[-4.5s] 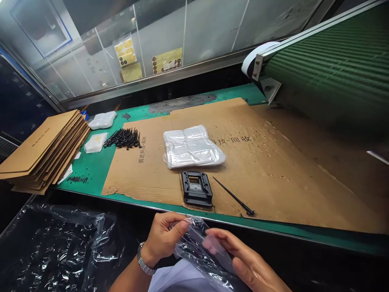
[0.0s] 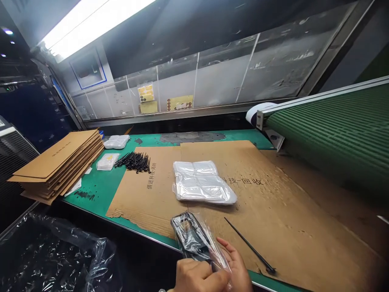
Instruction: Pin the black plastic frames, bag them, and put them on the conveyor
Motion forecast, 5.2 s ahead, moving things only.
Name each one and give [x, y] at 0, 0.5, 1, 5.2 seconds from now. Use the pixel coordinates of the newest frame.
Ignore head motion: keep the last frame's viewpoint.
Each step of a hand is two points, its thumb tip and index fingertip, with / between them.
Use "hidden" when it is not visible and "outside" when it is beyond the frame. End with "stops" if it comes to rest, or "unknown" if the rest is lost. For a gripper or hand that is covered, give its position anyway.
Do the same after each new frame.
black plastic frame: [191, 236] [196, 246] [178, 242] hidden
clear plastic bag: [202, 239] [203, 254] [191, 254] hidden
right hand: [214, 249]/[216, 241] [214, 248]/[209, 248] [236, 266]/[241, 254] [247, 248]/[246, 237]

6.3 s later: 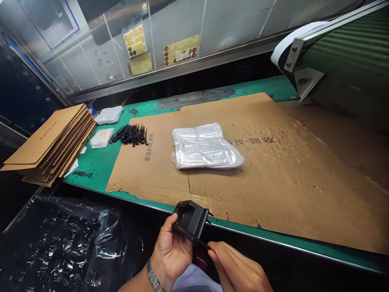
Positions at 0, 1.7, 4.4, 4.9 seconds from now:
black plastic frame: [191, 225] [191, 246] [191, 243] [193, 251]
left hand: [177, 215]/[188, 211] [197, 229]/[189, 211] [188, 221]/[187, 207] [189, 227]/[191, 215]

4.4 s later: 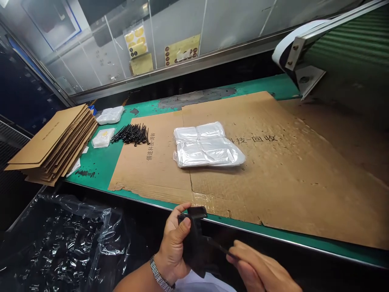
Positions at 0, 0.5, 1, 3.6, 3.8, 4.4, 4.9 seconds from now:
black plastic frame: [194, 239] [199, 246] [203, 247] [198, 197] stops
long thin black plastic rod: hidden hidden [214, 242] hidden hidden hidden [262, 203]
left hand: [191, 218]/[189, 204] [192, 224]/[193, 213] [196, 229]/[188, 206] unknown

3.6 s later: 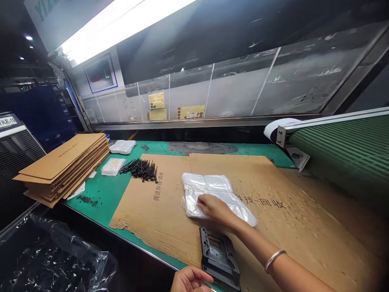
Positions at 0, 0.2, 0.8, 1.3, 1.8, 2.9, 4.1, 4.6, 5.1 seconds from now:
black plastic frame: [219, 257] [219, 257] [219, 257] [219, 257] [219, 257] [219, 257] [219, 257] [228, 266] [221, 286]
clear plastic bag: hidden hidden [213, 199] [213, 203] [213, 291] outside [196, 258] [183, 243] [200, 260]
right hand: [195, 204]/[200, 206] [195, 204]/[199, 207] [194, 201]/[198, 204] [196, 180]/[203, 190] [188, 241]/[193, 254] outside [207, 285]/[203, 279] [244, 281]/[243, 283] outside

